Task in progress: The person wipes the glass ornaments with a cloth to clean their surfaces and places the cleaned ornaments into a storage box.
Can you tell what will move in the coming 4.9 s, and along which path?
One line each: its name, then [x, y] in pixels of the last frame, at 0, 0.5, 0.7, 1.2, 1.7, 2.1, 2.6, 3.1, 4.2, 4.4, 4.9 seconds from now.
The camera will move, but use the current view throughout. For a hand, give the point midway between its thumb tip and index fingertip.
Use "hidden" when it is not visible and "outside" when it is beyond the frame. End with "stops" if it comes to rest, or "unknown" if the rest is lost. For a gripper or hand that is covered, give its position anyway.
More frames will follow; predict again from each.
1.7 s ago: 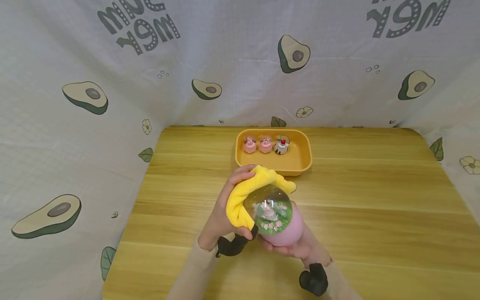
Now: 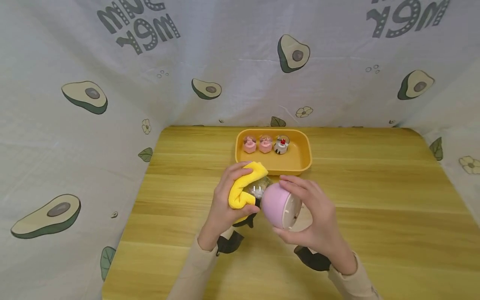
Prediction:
snow globe with pink base: [270, 198] [277, 198] [279, 197] [270, 190] [262, 197] [274, 188] [264, 196] [267, 198] [280, 189] [278, 186] [271, 192]
yellow cloth with black trim: [245, 186] [258, 193] [258, 193] [243, 179] [237, 178] [239, 175] [234, 175] [233, 175] [243, 183] [241, 181] [240, 176]
left hand: [265, 189] [280, 206] [282, 208] [261, 184] [250, 174] [250, 176] [249, 174] [239, 170] [251, 178] [251, 176] [249, 173]
right hand: [288, 208] [300, 185] [305, 182] [289, 198] [277, 218] [299, 196] [282, 198] [282, 202] [293, 184] [293, 183] [294, 188]

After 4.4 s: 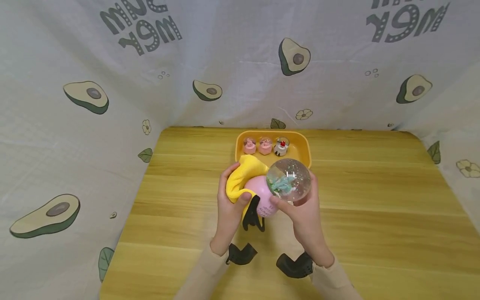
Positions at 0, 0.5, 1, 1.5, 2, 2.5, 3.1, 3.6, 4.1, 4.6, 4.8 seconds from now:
snow globe with pink base: [278, 187] [272, 193] [273, 194] [269, 199] [273, 201] [281, 194] [283, 191] [283, 189] [281, 195] [278, 216] [278, 219]
yellow cloth with black trim: [242, 182] [241, 177] [244, 180] [245, 179] [250, 183] [256, 188] [257, 188] [258, 186] [255, 190] [250, 207] [250, 208]
left hand: [252, 177] [250, 174] [260, 176] [261, 173] [267, 181] [275, 193] [280, 193] [283, 191] [278, 191] [280, 201] [279, 199]
right hand: [293, 184] [295, 190] [293, 195] [284, 206] [288, 207] [301, 194] [304, 188] [304, 187] [297, 193] [296, 214] [296, 217]

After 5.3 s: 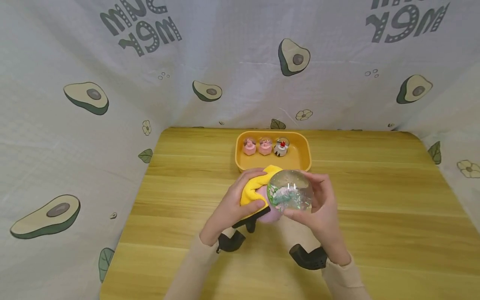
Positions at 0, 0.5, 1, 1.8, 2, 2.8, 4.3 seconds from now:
yellow cloth with black trim: [253, 193] [258, 186] [248, 193] [246, 190] [245, 191] [255, 189] [250, 183]
left hand: [276, 189] [285, 190] [267, 182] [263, 186] [264, 189] [274, 192] [266, 191]
right hand: [302, 193] [307, 184] [298, 194] [311, 187] [308, 186] [308, 182] [294, 189]

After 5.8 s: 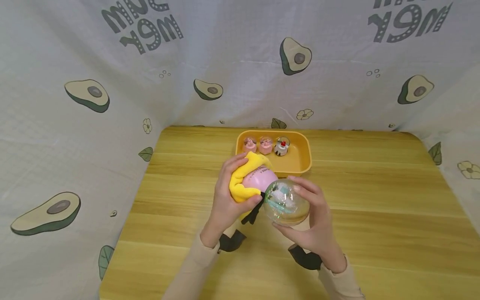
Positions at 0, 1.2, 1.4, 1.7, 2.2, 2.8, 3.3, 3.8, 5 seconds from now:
snow globe with pink base: [276, 194] [284, 193] [286, 191] [288, 188] [282, 194] [283, 202] [289, 185] [276, 180] [275, 193]
yellow cloth with black trim: [243, 178] [257, 186] [259, 182] [260, 179] [256, 189] [247, 197] [251, 187] [245, 181] [240, 178]
left hand: [263, 178] [281, 195] [285, 192] [287, 191] [279, 192] [272, 190] [260, 178] [255, 172] [254, 177]
right hand: [294, 208] [302, 192] [305, 185] [307, 182] [294, 191] [303, 196] [318, 182] [300, 199] [291, 198]

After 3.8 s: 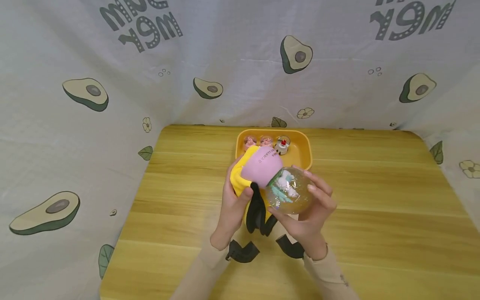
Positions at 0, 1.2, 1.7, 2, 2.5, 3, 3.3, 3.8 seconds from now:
snow globe with pink base: [277, 180] [276, 193] [276, 202] [288, 185] [302, 170] [301, 166] [300, 162] hidden
yellow cloth with black trim: [245, 181] [240, 178] [239, 187] [228, 188] [198, 188] [182, 195] [203, 206] hidden
left hand: [255, 171] [254, 176] [249, 180] [237, 180] [207, 181] [195, 187] [219, 200] unknown
right hand: [300, 199] [292, 199] [289, 200] [305, 181] [316, 163] [314, 158] [312, 154] unknown

